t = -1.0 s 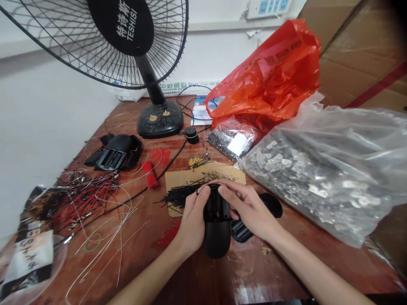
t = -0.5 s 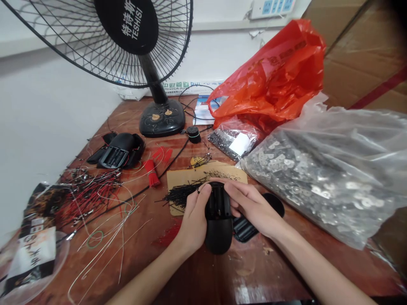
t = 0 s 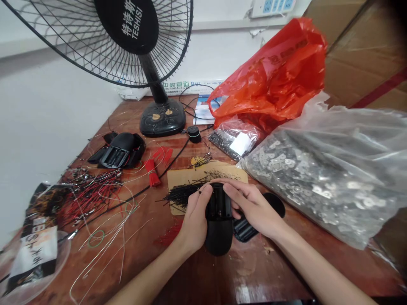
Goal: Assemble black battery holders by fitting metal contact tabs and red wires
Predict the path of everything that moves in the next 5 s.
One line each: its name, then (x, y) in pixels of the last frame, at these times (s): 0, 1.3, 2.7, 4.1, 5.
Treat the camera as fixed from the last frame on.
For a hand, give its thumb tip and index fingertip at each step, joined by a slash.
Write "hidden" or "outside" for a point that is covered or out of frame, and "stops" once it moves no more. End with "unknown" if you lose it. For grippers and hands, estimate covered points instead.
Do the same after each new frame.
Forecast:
left hand: (211, 185)/(220, 189) (213, 184)/(218, 190) (216, 186)/(225, 182) (212, 186)/(224, 186) (216, 188)/(226, 183)
right hand: (225, 185)/(211, 182) (224, 185)/(224, 200) (225, 188)/(214, 181) (226, 186)/(213, 179) (223, 186)/(216, 177)

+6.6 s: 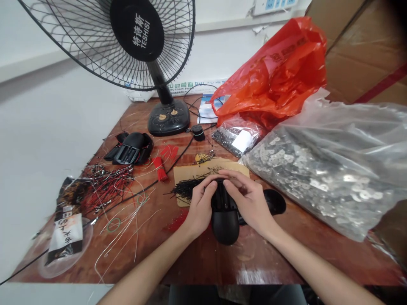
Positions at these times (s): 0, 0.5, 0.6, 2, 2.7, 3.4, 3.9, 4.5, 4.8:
black battery holder: (225, 213) (224, 211) (225, 211) (224, 212) (222, 210) (218, 207) (221, 213) (224, 214) (216, 203)
left hand: (218, 181)/(229, 176) (217, 186)/(227, 176) (220, 186)/(227, 174) (216, 182)/(228, 175) (212, 180)/(223, 174) (208, 177)/(221, 175) (210, 181)/(221, 179) (212, 181)/(224, 178) (195, 176)/(209, 173)
right hand: (226, 182)/(220, 173) (227, 180)/(218, 171) (228, 180)/(218, 170) (226, 185)/(219, 171) (222, 189)/(216, 170) (222, 194)/(214, 170) (223, 181)/(213, 174) (222, 183)/(213, 177) (205, 213)/(206, 177)

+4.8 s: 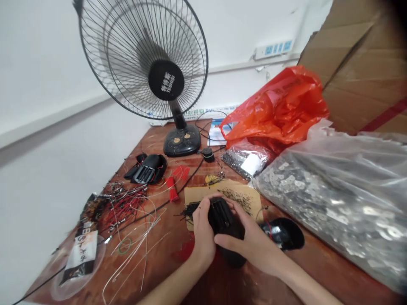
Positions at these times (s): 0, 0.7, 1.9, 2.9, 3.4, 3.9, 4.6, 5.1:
black battery holder: (226, 229) (140, 173) (151, 169) stops
black battery holder with red wire: (280, 235) (280, 235) (280, 235) (246, 206) (255, 223) (270, 227) (274, 247) (273, 245)
left hand: (206, 198)/(219, 196) (135, 139)/(143, 146) (235, 221)/(231, 193) (241, 216)/(234, 192) (243, 209)/(233, 189) (254, 242)/(259, 228) (268, 241)/(258, 210) (268, 238)/(257, 210)
right hand: (216, 238)/(217, 200) (231, 210)/(230, 198) (261, 198)/(256, 189) (257, 190)/(250, 175) (251, 187)/(243, 185) (269, 193)/(263, 180) (273, 208)/(258, 206) (273, 206)/(258, 209)

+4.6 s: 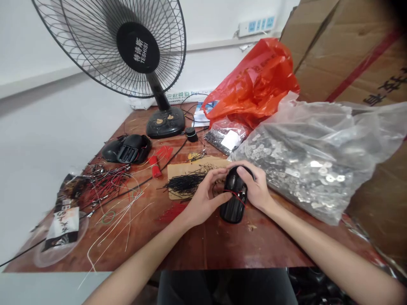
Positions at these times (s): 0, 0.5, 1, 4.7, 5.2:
black battery holder with red wire: (235, 195) (235, 195) (234, 195) hidden (128, 166)
left hand: (233, 195)/(228, 173) (234, 193)/(229, 175) (234, 193)/(230, 176) (162, 172)/(150, 151) (135, 177)/(126, 160)

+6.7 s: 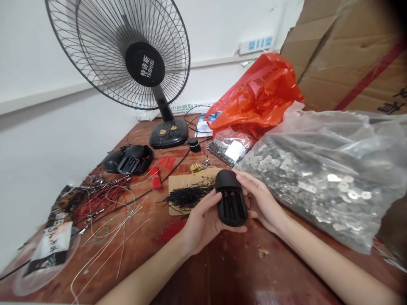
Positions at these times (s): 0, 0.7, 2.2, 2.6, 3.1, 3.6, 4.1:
black battery holder with red wire: (230, 198) (236, 194) (235, 207) (225, 201) stops
left hand: (222, 193)/(241, 191) (221, 202)/(237, 182) (235, 209)/(228, 179) (232, 200)/(232, 185) (221, 195)/(222, 178) (223, 197)/(221, 178) (223, 197)/(220, 176)
right hand: (237, 176)/(230, 175) (246, 171)/(239, 168) (251, 173)/(220, 199) (242, 180)/(216, 199) (229, 198)/(216, 187) (229, 201)/(217, 194) (228, 202)/(216, 194)

